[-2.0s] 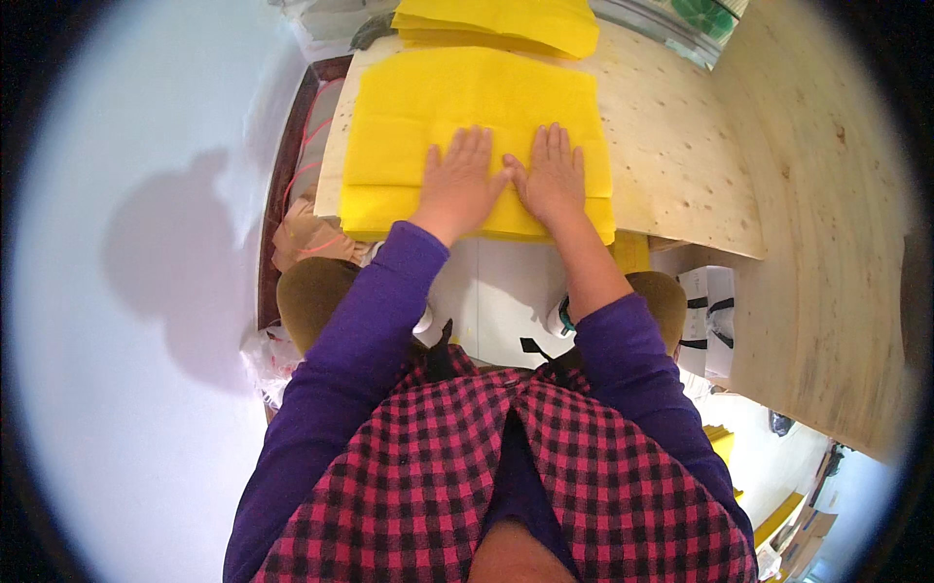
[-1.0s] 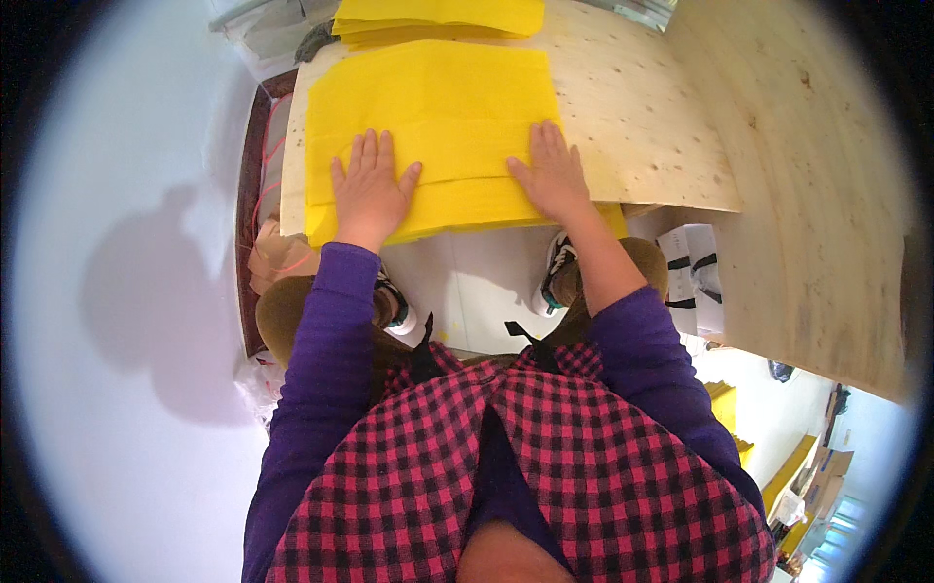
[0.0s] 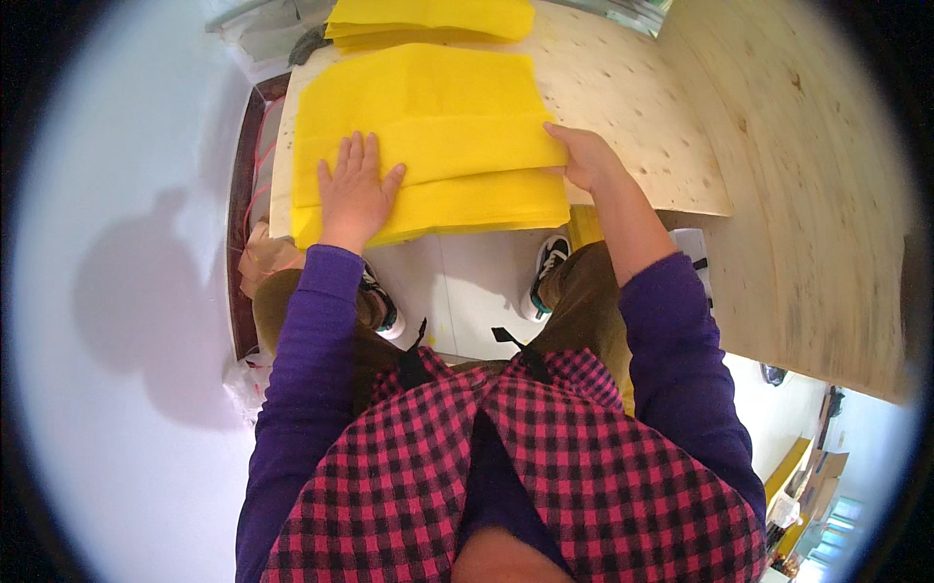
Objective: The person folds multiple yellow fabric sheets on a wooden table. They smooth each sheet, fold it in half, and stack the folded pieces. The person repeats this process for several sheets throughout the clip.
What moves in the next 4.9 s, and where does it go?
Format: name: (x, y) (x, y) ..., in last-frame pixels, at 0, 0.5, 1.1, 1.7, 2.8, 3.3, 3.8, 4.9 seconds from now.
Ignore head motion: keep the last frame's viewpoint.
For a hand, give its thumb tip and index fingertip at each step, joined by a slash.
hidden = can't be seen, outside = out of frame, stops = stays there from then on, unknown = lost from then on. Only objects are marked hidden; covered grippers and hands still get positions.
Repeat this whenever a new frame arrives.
right hand: (546, 122)/(537, 129) (535, 113)/(530, 115) (551, 132)/(541, 131) (554, 111)/(548, 121) (552, 105)/(542, 116) (550, 114)/(542, 120) (548, 119)/(542, 124) (470, 179)/(493, 131)

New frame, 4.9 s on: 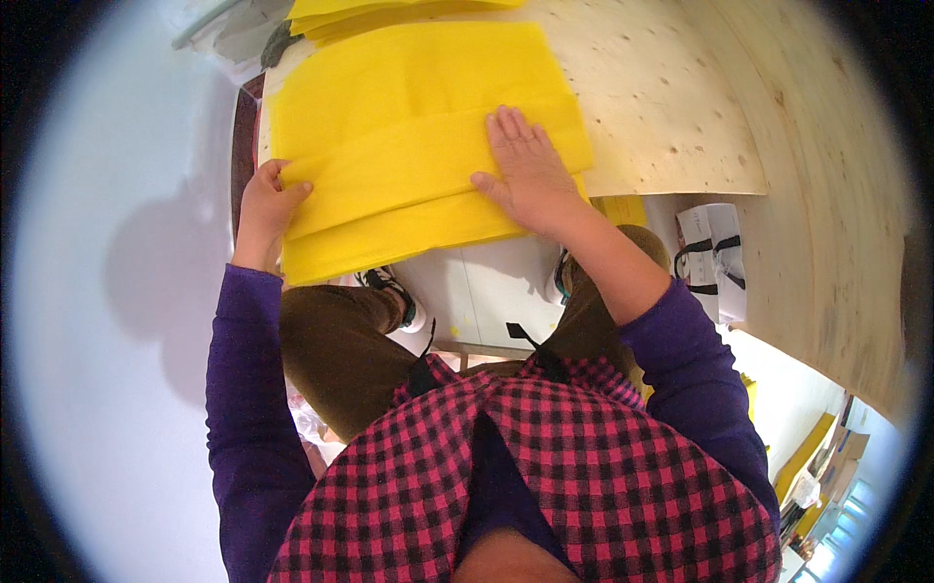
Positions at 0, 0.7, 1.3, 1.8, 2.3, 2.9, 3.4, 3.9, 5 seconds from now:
folded yellow fabric bundle: (420, 120) (415, 118) (420, 113) (418, 116) (425, 122) (424, 138) (430, 154) (435, 157) (442, 155)
left hand: (310, 181)/(301, 161) (306, 174)/(294, 154) (299, 182)/(284, 149) (286, 160)/(272, 141) (298, 112)/(288, 94) (285, 152)/(281, 144) (272, 167)/(277, 136) (408, 120)/(381, 78) (423, 170)/(406, 141)
right hand: (474, 175)/(497, 116) (546, 168)/(569, 118) (599, 140)/(570, 147) (574, 104)/(561, 113) (531, 54)/(527, 57) (565, 88)/(558, 74) (563, 111)/(558, 97) (559, 111)/(556, 100) (590, 102)/(583, 96)

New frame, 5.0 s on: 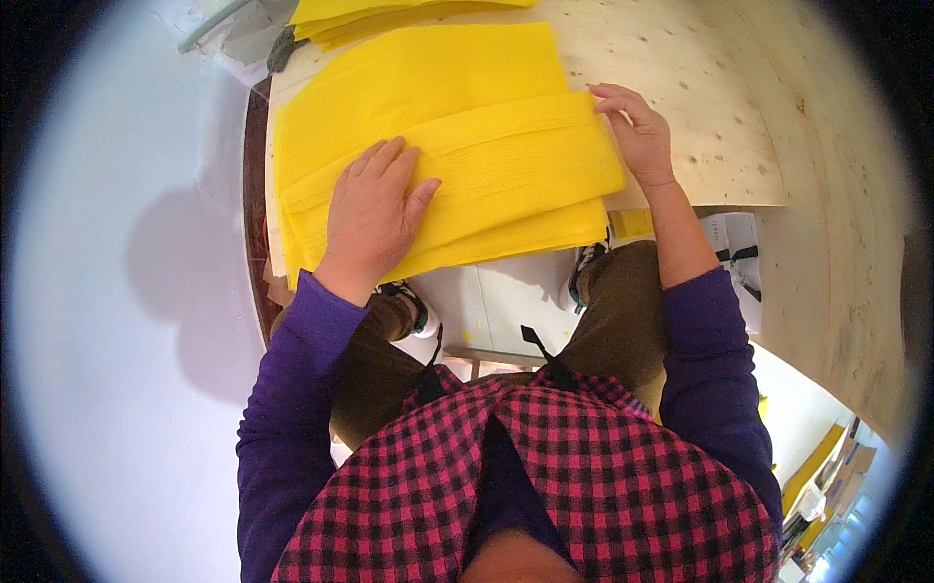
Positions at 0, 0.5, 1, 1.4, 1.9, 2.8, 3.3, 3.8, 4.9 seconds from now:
folded yellow fabric bundle: (451, 166) (444, 172) (446, 170) (449, 173) (434, 182) (443, 180) (451, 170) (529, 114) (633, 124)
left hand: (430, 184)/(412, 152) (430, 194)/(411, 151) (433, 201)/(415, 154) (432, 196)/(418, 154) (500, 142)/(455, 108) (422, 185)/(366, 155) (407, 186)/(361, 154) (390, 170)/(349, 116) (668, 141)/(663, 119)
right hand: (606, 110)/(599, 103) (458, 139)/(463, 95) (464, 162)/(499, 107) (491, 145)/(536, 99) (502, 144)/(538, 99) (399, 166)/(417, 107) (498, 107)/(505, 100) (610, 86)/(615, 86) (649, 158)/(654, 163)

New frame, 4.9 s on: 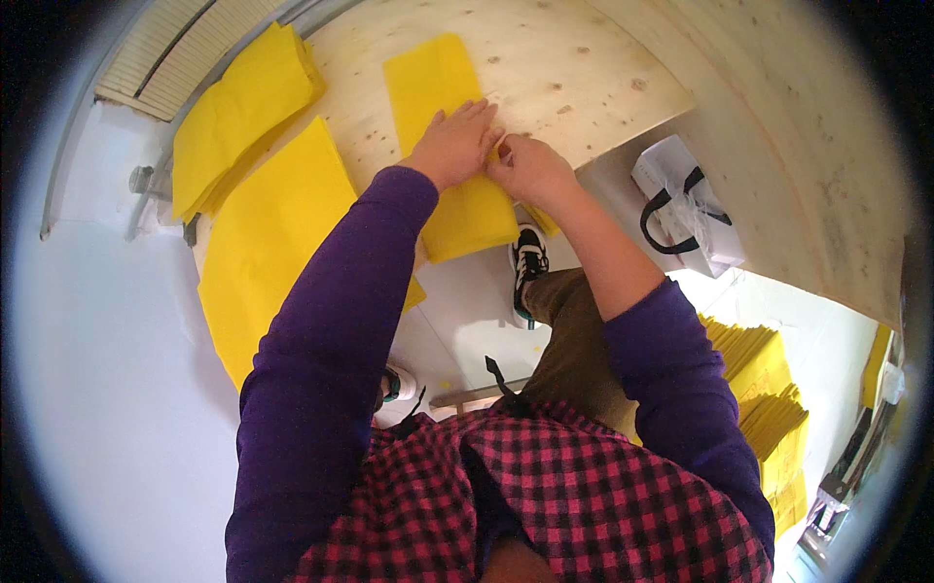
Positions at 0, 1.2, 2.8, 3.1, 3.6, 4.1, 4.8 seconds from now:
folded yellow fabric bundle: (447, 143) (445, 138) (447, 150) (447, 150) (450, 148) (468, 133) (614, 75)
left hand: (496, 133)/(489, 110) (505, 181)/(485, 134) (524, 256)/(500, 187) (525, 254)/(502, 186) (482, 323)/(485, 297) (430, 393)/(433, 378) (429, 380)/(431, 368)
right hand: (484, 162)/(505, 159) (446, 112)/(443, 78) (425, 97)/(426, 62) (415, 72)/(421, 42) (528, 192)/(541, 207) (540, 177)/(538, 185) (682, 115)/(678, 119)

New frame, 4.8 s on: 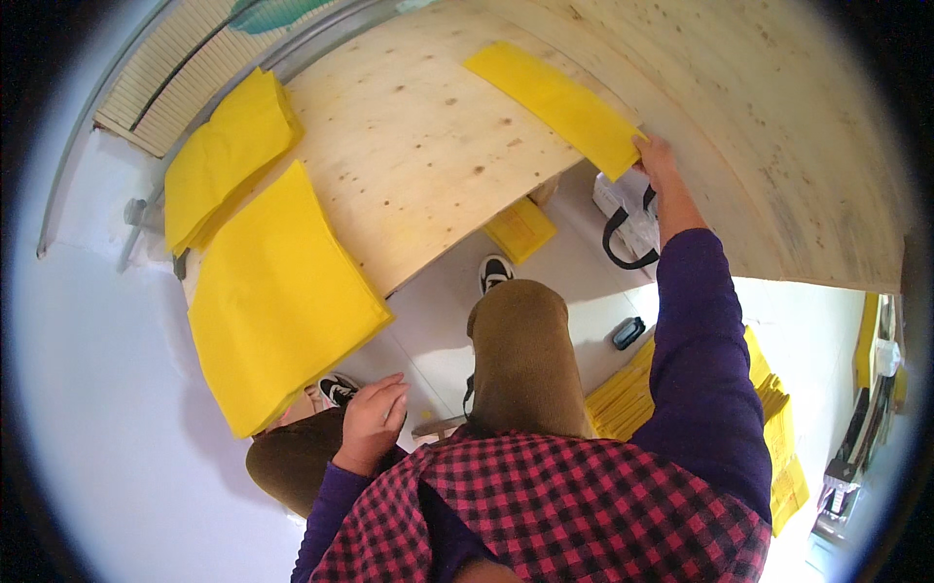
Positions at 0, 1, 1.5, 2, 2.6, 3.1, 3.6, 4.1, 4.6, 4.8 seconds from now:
folded yellow fabric bundle: (563, 105) (552, 91) (543, 86) stops
stack of flat yellow fabric sheets: (280, 296) (280, 296) (280, 296) (280, 296) (281, 301) (284, 304) (259, 327) (253, 336) stops
left hand: (403, 399)/(404, 388) (395, 405)/(396, 395) (349, 411)/(349, 401) (238, 399)/(233, 388) (219, 345)/(216, 335) (197, 347)/(197, 334) (223, 396)/(230, 394) (216, 396)/(222, 392) (235, 405)/(242, 405) (243, 405)/(252, 407)
right hand: (630, 134)/(628, 138) (611, 128)/(618, 137) (623, 117)/(635, 124) (379, 246)/(380, 234) (304, 263)/(304, 246) (320, 220)/(317, 195) (273, 387)/(255, 375) (243, 405)/(227, 391) (225, 377)/(226, 369) (226, 380)/(227, 372)

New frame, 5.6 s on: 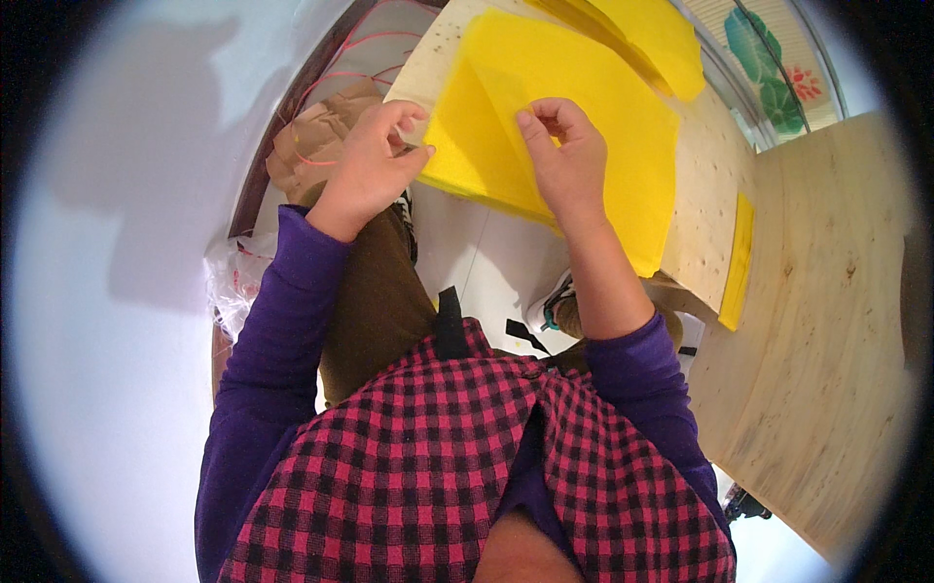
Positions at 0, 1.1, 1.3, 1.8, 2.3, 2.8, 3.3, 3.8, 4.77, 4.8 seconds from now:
stack of flat yellow fabric sheets: (555, 137) (563, 127) (563, 127) (563, 138) (571, 142) (564, 150) (575, 153) (588, 162) (625, 174) (628, 174)
left hand: (424, 146)/(420, 122) (409, 81)/(413, 73) (416, 29)/(424, 35) (465, 7)/(474, 12) outside/(468, 10) (391, 16)/(435, 5) (405, 1)/(418, 1) outside (637, 261)/(653, 244) (637, 260)/(652, 243)
right hand: (520, 117)/(528, 116) (608, 183)/(626, 164) (682, 205)/(683, 193) (699, 192)/(677, 174) (695, 190)/(666, 172) (695, 199)/(675, 185) (654, 249)/(648, 256) (663, 257)/(658, 266) (671, 240)/(659, 249) (671, 240)/(659, 249)

